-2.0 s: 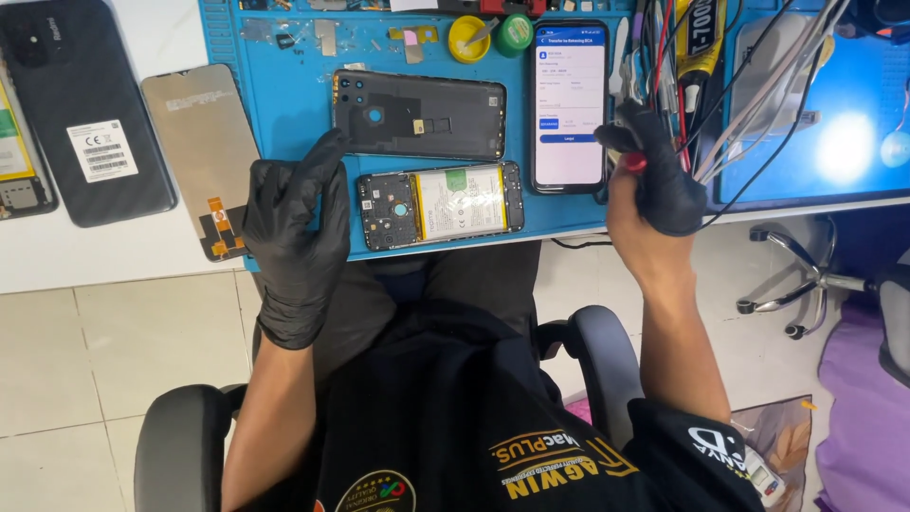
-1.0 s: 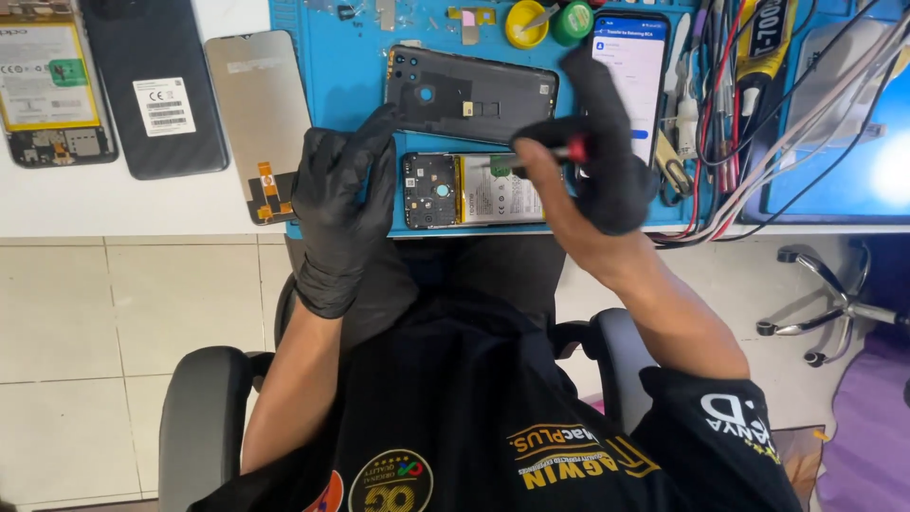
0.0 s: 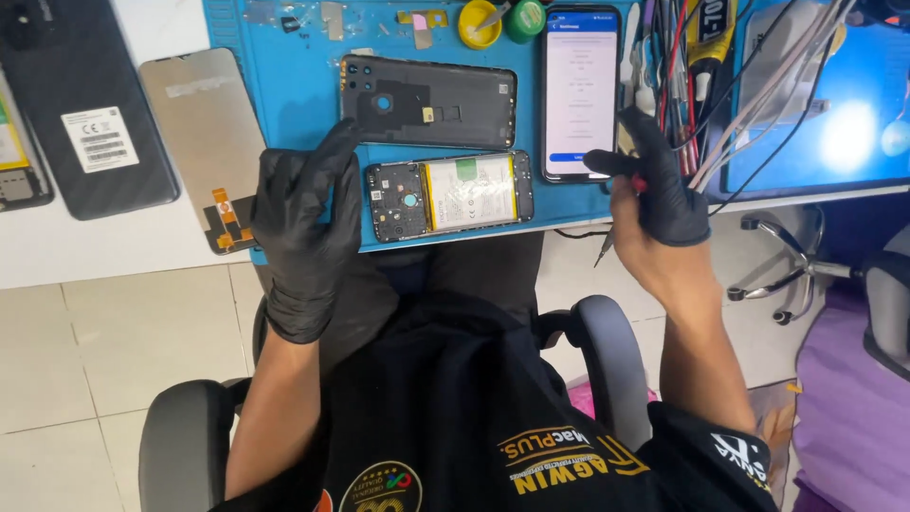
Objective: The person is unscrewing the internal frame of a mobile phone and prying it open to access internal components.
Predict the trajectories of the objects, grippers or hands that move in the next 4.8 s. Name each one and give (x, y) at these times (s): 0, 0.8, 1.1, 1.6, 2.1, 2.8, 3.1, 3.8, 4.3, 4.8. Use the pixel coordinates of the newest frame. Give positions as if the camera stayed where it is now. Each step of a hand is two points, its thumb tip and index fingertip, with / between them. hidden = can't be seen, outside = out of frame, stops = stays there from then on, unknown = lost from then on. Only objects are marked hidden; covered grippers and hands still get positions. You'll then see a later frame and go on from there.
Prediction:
red-capped precision screwdriver: (623, 213) (689, 168) (670, 143) (595, 167) (605, 147) (682, 157) (506, 156) (462, 169) (451, 166) (441, 163)
right hand: (623, 180)/(633, 116) (688, 150)/(708, 89) (655, 142)/(687, 78) (597, 159)/(584, 102) (617, 139)/(589, 79) (669, 130)/(677, 83) (486, 150)/(502, 86) (445, 175)/(456, 109) (412, 151)/(426, 153) (394, 162)/(409, 154)

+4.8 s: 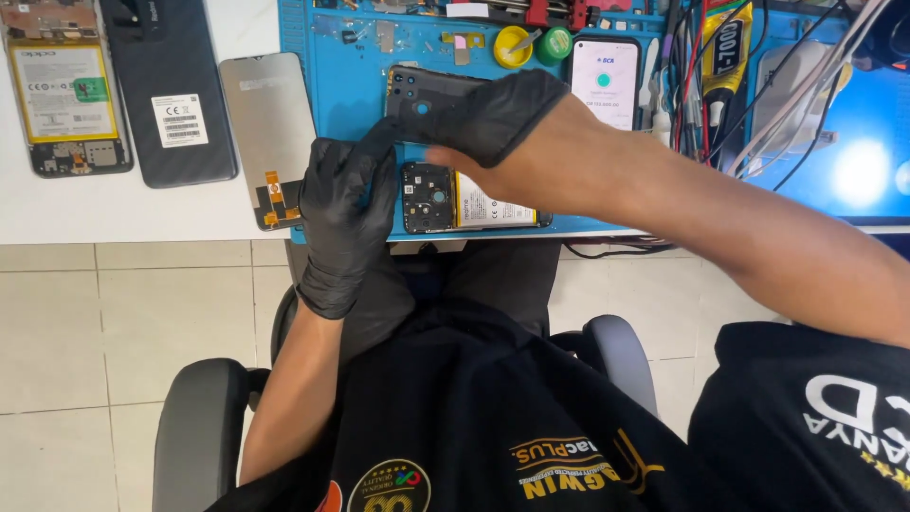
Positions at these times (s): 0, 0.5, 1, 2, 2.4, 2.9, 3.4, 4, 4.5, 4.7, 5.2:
red-capped precision screwdriver: (477, 155) (468, 152) (534, 120) hidden hidden (435, 156) (432, 152) (413, 139) (427, 151) (448, 133) (504, 100)
left hand: (384, 148)/(388, 122) (433, 171)/(431, 127) (482, 134)/(469, 118) (393, 147)/(404, 121) (385, 171)/(397, 147) (379, 170)/(383, 145) (381, 172)/(382, 146) (378, 174)/(379, 149) (404, 171)/(397, 141) (433, 144)/(419, 122) (412, 118)/(441, 95)
right hand: (436, 151)/(449, 147) (480, 148)/(467, 142) (547, 105)/(540, 99) (571, 227)/(584, 246) (626, 200)/(612, 200) (449, 150)/(436, 133) (448, 145)/(440, 123) (423, 148)/(385, 100) (431, 128)/(429, 123) (455, 113)/(474, 108) (524, 86)/(536, 100)

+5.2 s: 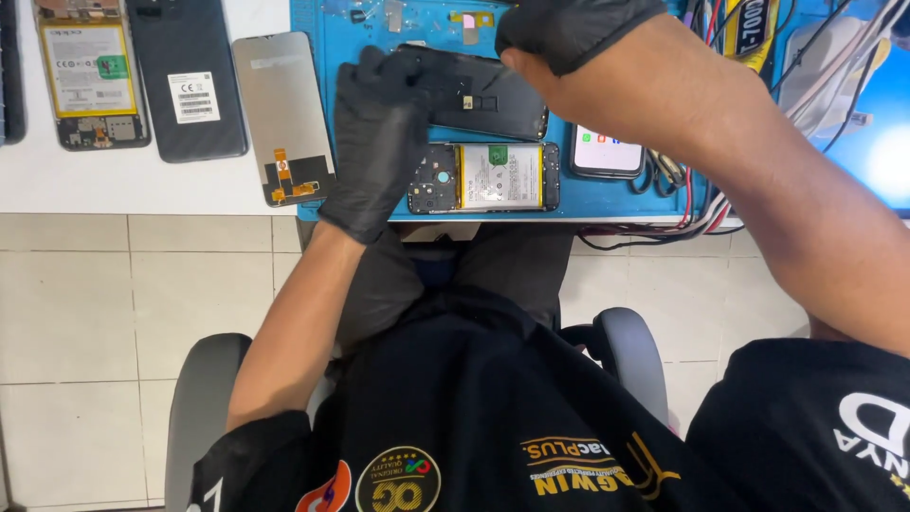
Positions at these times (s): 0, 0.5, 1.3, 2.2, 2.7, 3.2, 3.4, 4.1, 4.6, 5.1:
red-capped precision screwdriver: (503, 73) hidden hidden hidden (429, 123) (496, 71) (464, 125) hidden hidden (409, 144)
left hand: (415, 96)/(444, 72) (376, 157)/(386, 126) (371, 156)/(367, 161) (379, 161)/(371, 160) (410, 154)/(397, 99) (438, 95)/(449, 35) (388, 106)/(378, 61) (396, 170)/(384, 131) (395, 174)/(377, 133) (406, 178)/(393, 138)
right hand: (523, 57)/(536, 72) (422, 121)/(421, 113) (413, 124)/(403, 111) (390, 135)/(429, 132) (440, 98)/(453, 110) (518, 60)/(518, 63) (479, 102)/(496, 109) (417, 128)/(407, 122) (428, 137)/(369, 115) (415, 130)/(441, 137)

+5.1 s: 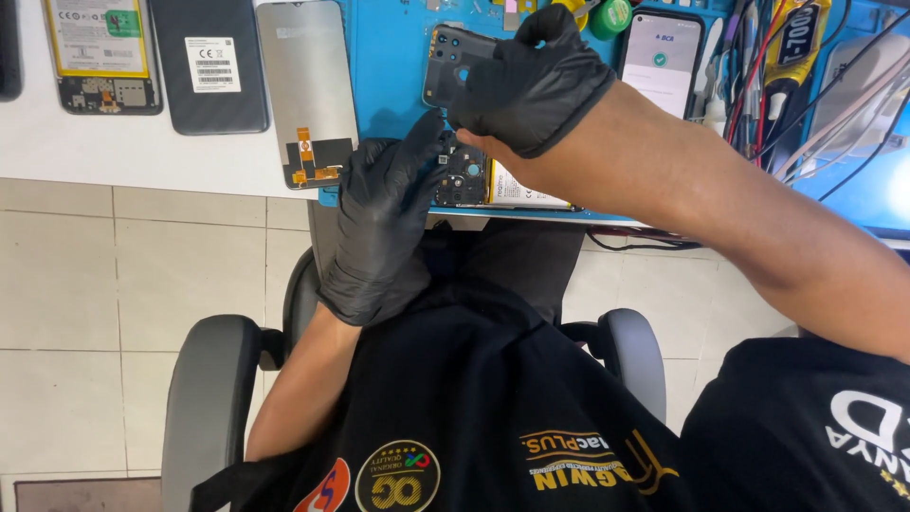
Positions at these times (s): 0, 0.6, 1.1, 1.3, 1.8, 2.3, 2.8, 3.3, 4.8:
red-capped precision screwdriver: (455, 132) hidden hidden hidden hidden (455, 156) (506, 148) (510, 156) (497, 144)
left hand: (439, 166)/(433, 124) (415, 137)/(410, 97) (471, 85)/(494, 29) (462, 93)/(508, 38) (416, 141)/(415, 101) (437, 178)/(431, 134) (469, 167)/(467, 119) (455, 121)/(466, 68) (476, 152)/(479, 108)
right hand: (463, 118)/(490, 128) (471, 132)/(482, 136) (478, 183)/(454, 198) (431, 193)/(452, 183) (421, 169)/(450, 156) (465, 149)/(476, 154) (519, 113)/(541, 117) (512, 130)/(517, 126) (511, 135)/(513, 132)

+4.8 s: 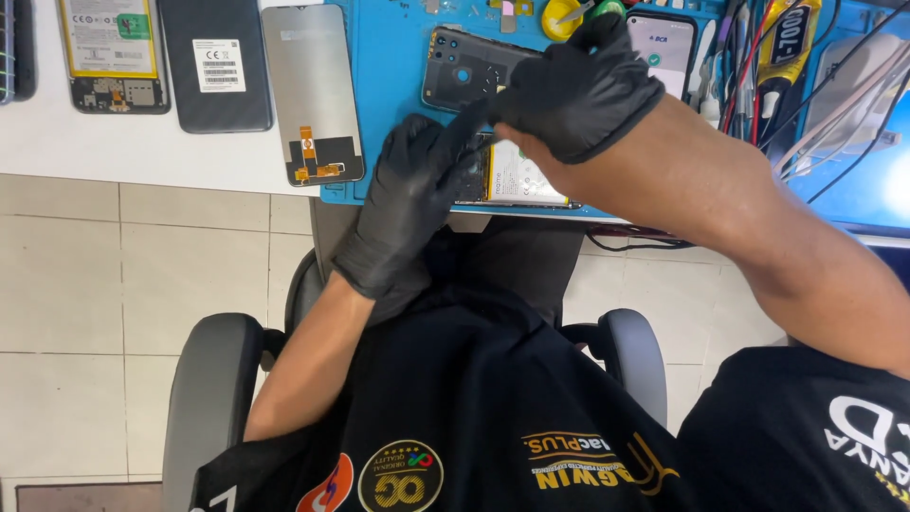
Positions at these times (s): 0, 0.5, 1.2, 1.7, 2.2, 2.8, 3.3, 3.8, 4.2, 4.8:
red-capped precision screwdriver: (493, 138) hidden hidden (443, 151) hidden hidden hidden (445, 189) (460, 189) hidden
left hand: (475, 150)/(477, 106) (409, 111)/(408, 64) (412, 166)/(409, 120) (432, 171)/(425, 130) (470, 117)/(498, 61) (414, 157)/(414, 115) (422, 210)/(421, 171) (433, 203)/(424, 166) (428, 203)/(424, 172) (466, 113)/(484, 61)
right hand: (507, 129)/(509, 126) (459, 127)/(491, 151) (426, 158)/(477, 171) (449, 138)/(478, 158) (449, 169)/(456, 176) (463, 155)/(474, 179) (428, 202)/(451, 200) (452, 180)/(458, 191) (467, 174)/(509, 195) (488, 227)/(484, 219)

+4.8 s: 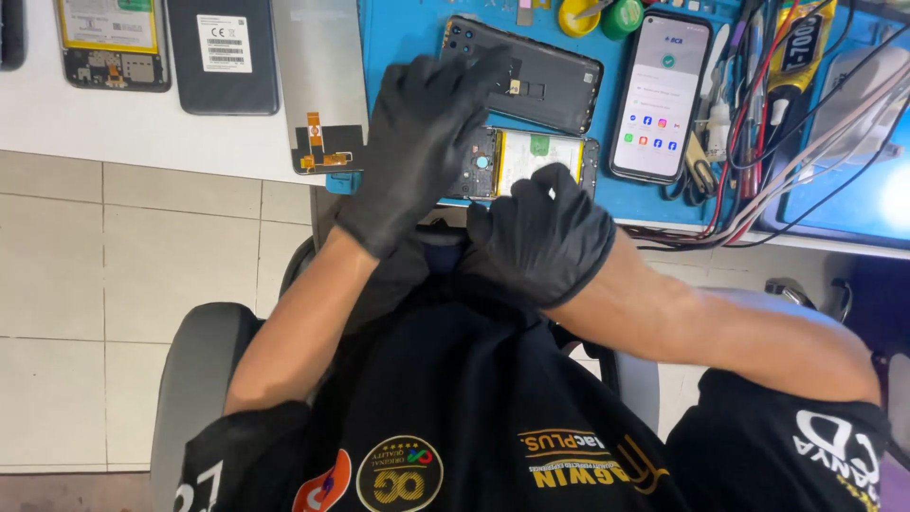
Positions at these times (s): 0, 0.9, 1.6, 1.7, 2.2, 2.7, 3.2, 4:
red-capped precision screwdriver: hidden hidden (501, 182) (508, 183) (510, 185) (512, 188) (513, 190) (575, 187)
left hand: (481, 107)/(505, 54) (454, 204)/(446, 166) (461, 194)/(465, 159) (457, 194)/(463, 158) (437, 143)/(440, 103) (455, 78)/(493, 33) (477, 198)/(483, 151) (481, 77)/(522, 29)
right hand: (505, 224)/(501, 216) (517, 165)/(458, 158) (529, 163)/(528, 180) (529, 167)/(540, 179) (506, 177)/(512, 179) (514, 190)/(538, 202) (542, 174)/(533, 192) (558, 161)/(546, 155)

